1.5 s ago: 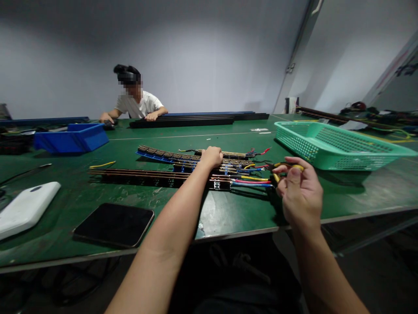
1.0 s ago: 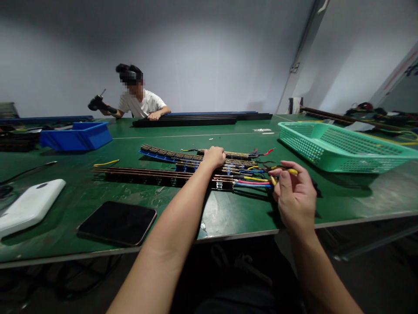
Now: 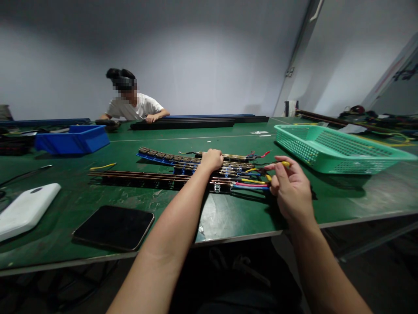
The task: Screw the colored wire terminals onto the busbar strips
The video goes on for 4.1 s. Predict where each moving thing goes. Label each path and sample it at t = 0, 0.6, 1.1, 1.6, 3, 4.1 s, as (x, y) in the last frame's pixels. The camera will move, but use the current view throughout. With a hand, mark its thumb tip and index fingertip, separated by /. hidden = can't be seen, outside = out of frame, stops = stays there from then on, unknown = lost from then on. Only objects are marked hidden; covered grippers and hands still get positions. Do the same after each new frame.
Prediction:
yellow-handled pliers: (270, 168) (266, 147) (250, 161) (266, 157) (265, 204) (256, 196)
right hand: (276, 162)/(275, 159) (269, 128)/(271, 132) (240, 164)/(243, 165) (273, 134)/(271, 148) (259, 213)/(259, 197) (262, 194)/(260, 197)

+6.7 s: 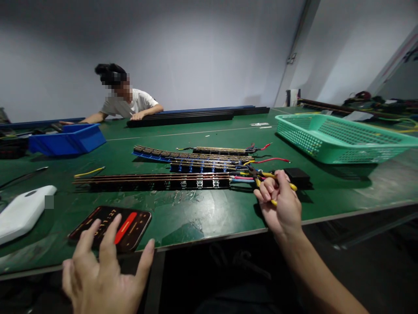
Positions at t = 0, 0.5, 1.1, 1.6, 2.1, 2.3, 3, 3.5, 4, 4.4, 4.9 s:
yellow-handled pliers: (261, 177) (262, 176) (277, 172) (277, 162) (256, 167) (277, 150) (256, 143) (247, 149) (265, 150) (244, 181) (262, 211)
left hand: (145, 242)/(121, 214) (246, 182)/(245, 170) (233, 153)/(223, 151) stops
right hand: (277, 166)/(277, 178) (272, 171)/(274, 176) (265, 179)/(275, 167) (292, 148)/(283, 149) (247, 167)/(247, 166) (289, 138)/(276, 141) (248, 131)/(248, 139) (238, 151)/(242, 153) (275, 128)/(270, 135) (231, 186)/(233, 172) (251, 225)/(256, 202)

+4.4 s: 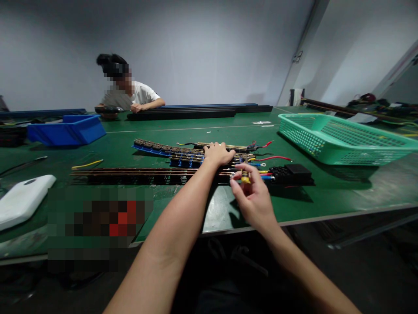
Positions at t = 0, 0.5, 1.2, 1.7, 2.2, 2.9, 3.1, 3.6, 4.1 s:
yellow-handled pliers: (245, 177) (263, 207) (246, 188) (242, 195) (256, 193) (263, 182) (264, 183) (248, 175) (270, 167)
right hand: (232, 182)/(234, 168) (250, 221)/(257, 198) (231, 210)/(220, 206) (225, 208)/(230, 202) (253, 189)/(255, 197) (249, 180)/(248, 176) (257, 177)/(251, 173) (233, 186)/(232, 186) (286, 158)/(272, 160)

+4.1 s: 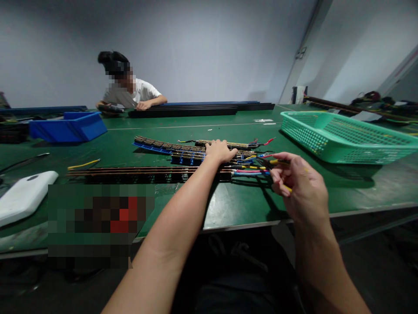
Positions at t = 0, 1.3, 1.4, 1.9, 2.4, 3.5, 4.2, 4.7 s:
yellow-handled pliers: (273, 165) (256, 165) (271, 159) (272, 132) (252, 144) (271, 136) (269, 207) (249, 185)
right hand: (289, 156)/(274, 158) (247, 166)/(249, 167) (258, 158)/(259, 160) (280, 98)/(270, 114) (243, 142)/(243, 147) (264, 133)/(267, 130) (248, 219)/(258, 194) (239, 204)/(231, 200)

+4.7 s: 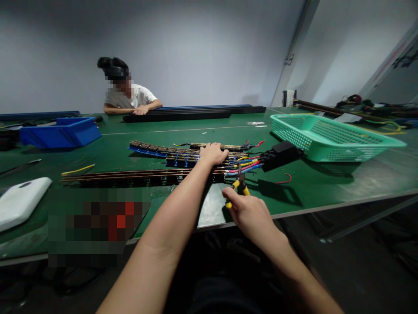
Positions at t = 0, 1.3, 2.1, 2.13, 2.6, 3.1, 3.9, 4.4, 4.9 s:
yellow-handled pliers: (240, 184) (254, 179) (253, 174) (257, 176) (268, 170) (254, 174) (274, 172) (267, 152) (265, 150)
right hand: (232, 202)/(224, 199) (274, 195)/(254, 185) (274, 164)/(259, 163) (277, 166)/(263, 164) (264, 184)/(271, 166) (249, 170)/(250, 163) (273, 172)/(278, 165) (269, 140)/(263, 145) (273, 135)/(265, 138)

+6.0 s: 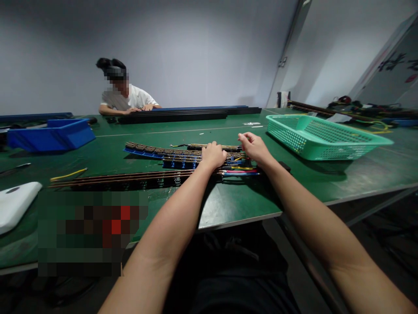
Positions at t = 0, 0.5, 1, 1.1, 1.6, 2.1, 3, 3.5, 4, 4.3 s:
yellow-handled pliers: (244, 146) (262, 146) (266, 176) (262, 176) (241, 192) (234, 189) (240, 184) (235, 185) (236, 186) (245, 180)
long black busbar strip with colored wires and block: (162, 179) (162, 179) (162, 179) (162, 179) (162, 179) (162, 179) (162, 179) (162, 179) (161, 171) (161, 169)
right hand: (238, 133)/(240, 141) (272, 125)/(265, 129) (285, 171)/(272, 160) (277, 175)/(268, 162) (233, 204)/(233, 192) (222, 203)/(222, 197) (234, 183)/(237, 186) (216, 200)/(224, 198) (220, 198)/(227, 195) (254, 170)/(251, 184)

